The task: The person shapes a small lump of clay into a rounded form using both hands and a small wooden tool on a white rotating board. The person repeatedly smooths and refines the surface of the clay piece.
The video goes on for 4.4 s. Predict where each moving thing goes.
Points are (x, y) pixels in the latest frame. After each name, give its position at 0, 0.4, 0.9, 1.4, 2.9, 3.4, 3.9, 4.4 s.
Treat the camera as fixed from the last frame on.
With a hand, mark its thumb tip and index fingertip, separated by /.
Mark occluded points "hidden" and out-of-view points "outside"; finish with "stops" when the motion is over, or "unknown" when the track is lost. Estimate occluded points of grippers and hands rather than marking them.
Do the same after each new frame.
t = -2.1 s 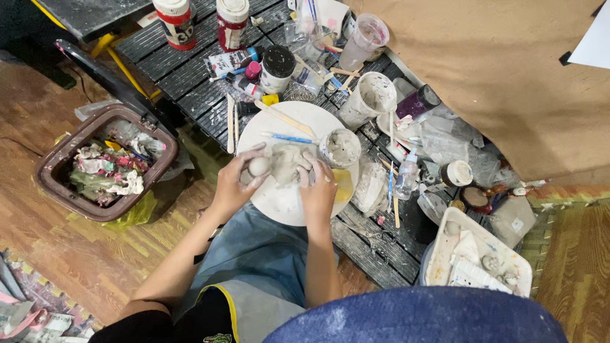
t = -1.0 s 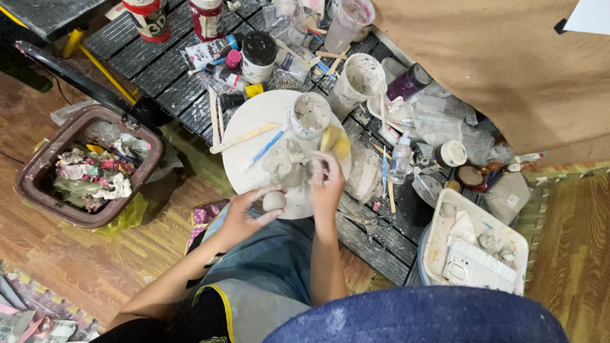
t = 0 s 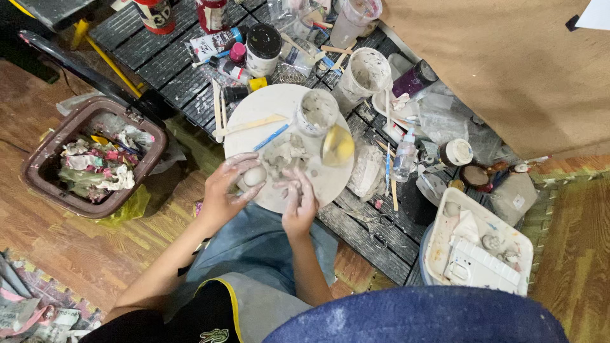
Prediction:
smooth gray clay ball: (254, 176) (266, 189) (263, 191) stops
left hand: (262, 185)/(258, 164) (271, 201)/(272, 178) (276, 205)/(265, 163) (280, 170)/(303, 148) (281, 162)/(284, 133) (276, 175)/(283, 157) (261, 200)/(264, 179) (266, 195)/(272, 178)
right hand: (293, 188)/(296, 173) (336, 191)/(337, 179) (308, 190)/(339, 170) (305, 198)/(333, 149) (286, 172)/(295, 154) (305, 178)/(316, 164) (305, 177)/(309, 169) (299, 182)/(306, 171)

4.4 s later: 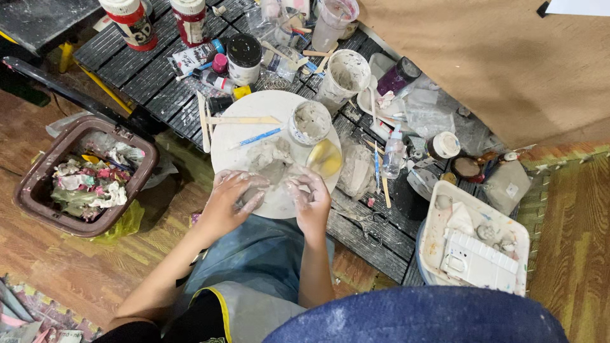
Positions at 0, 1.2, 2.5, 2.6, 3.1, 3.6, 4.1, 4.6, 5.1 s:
smooth gray clay ball: (251, 196) (267, 180) (287, 184) (287, 184) (269, 201) hidden hidden hidden hidden
small flat clay piece: (292, 184) (296, 179) hidden hidden (299, 182) hidden hidden hidden (276, 184)
left hand: (258, 201)/(264, 183) (277, 193)/(268, 166) (290, 200)/(289, 165) (290, 200)/(289, 166) (274, 214)/(275, 187) (226, 155)/(275, 147) (239, 165)/(285, 140) (255, 194)/(302, 180) (232, 143)/(295, 127)
right hand: (292, 186)/(298, 174) (298, 182)/(304, 174) (304, 182)/(300, 173) (303, 182)/(300, 173) (309, 179)/(309, 171) (259, 204)/(259, 197) (291, 167)/(276, 155) (304, 191)/(273, 180) (342, 168)/(311, 157)

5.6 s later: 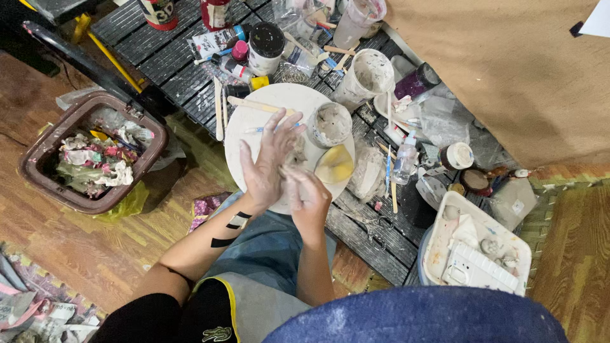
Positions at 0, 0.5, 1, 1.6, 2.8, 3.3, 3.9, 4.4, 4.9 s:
smooth gray clay ball: hidden (271, 192) (281, 182) (285, 183) (281, 181) (293, 186) stops
left hand: (243, 142)/(285, 113) (277, 206)/(274, 179) (283, 196)/(283, 166) (286, 198)/(288, 168) (282, 197)/(278, 155) (289, 205)/(298, 170) (288, 208)/(300, 175) (290, 197)/(300, 173) (288, 196)/(297, 173)
right hand: (292, 177)/(290, 169) (308, 178)/(305, 168) (297, 182)/(300, 172) (299, 189)/(301, 179) (298, 194)/(299, 177) (297, 195)/(303, 176) (302, 197)/(304, 181) (290, 203)/(299, 183) (292, 200)/(298, 180)

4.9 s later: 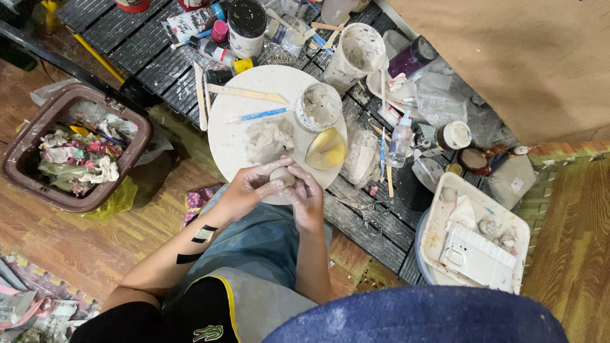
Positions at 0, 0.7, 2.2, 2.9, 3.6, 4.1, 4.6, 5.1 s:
left hand: (279, 186)/(289, 161) (284, 204)/(294, 171) (283, 193)/(290, 164) (284, 193)/(291, 164) (284, 195)/(291, 164) (275, 177)/(286, 157) (277, 182)/(283, 160) (277, 186)/(280, 161)
right hand: (285, 189)/(291, 168) (296, 186)/(297, 181) (290, 188)/(293, 173) (295, 185)/(292, 173) (310, 175)/(294, 168) (291, 185)/(297, 168) (290, 184)/(296, 165) (284, 188)/(287, 173)

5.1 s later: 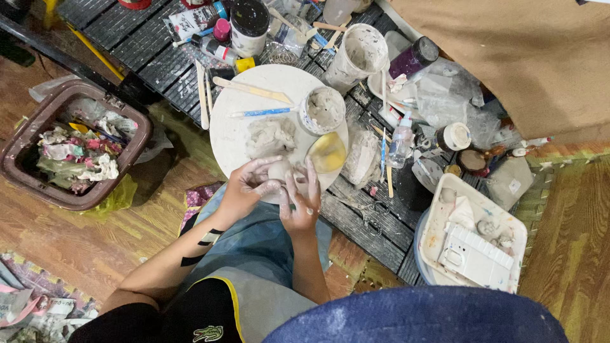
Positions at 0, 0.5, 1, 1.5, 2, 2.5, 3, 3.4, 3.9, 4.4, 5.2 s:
smooth gray clay ball: (280, 171) (283, 179) (273, 177) (282, 177) (280, 183) (285, 186) (278, 190) (278, 188) (273, 177) (266, 171) (267, 172)
left hand: (277, 185)/(279, 160) (284, 199)/(288, 164) (277, 190)/(282, 161) (279, 191)/(284, 164) (277, 198)/(285, 169) (278, 199)/(284, 174) (273, 200)/(281, 178) (274, 200)/(281, 177) (272, 191)/(275, 164) (265, 181)/(269, 153) (258, 172)/(276, 169)
right hand: (284, 187)/(287, 172) (287, 187)/(295, 179) (292, 188)/(297, 164) (286, 184)/(291, 162) (285, 189)/(289, 168) (274, 197)/(286, 170) (290, 185)/(295, 172) (296, 182)/(297, 165) (294, 172)/(291, 169) (293, 165)/(293, 160) (263, 185)/(273, 163)

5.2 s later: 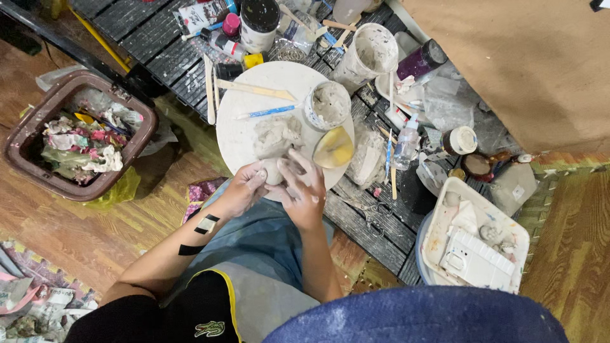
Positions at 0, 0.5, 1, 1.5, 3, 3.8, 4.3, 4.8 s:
left hand: (263, 171)/(281, 169) (264, 174)/(281, 169) (265, 173)/(282, 167) (264, 174)/(280, 161) (264, 186)/(275, 151) (275, 192)/(285, 157) stops
right hand: (269, 184)/(280, 163) (269, 185)/(285, 180) (271, 182)/(284, 179) (275, 188)/(297, 170) (283, 174)/(279, 163) (280, 178)/(288, 169) (287, 178)/(289, 168) (291, 178)/(289, 167)

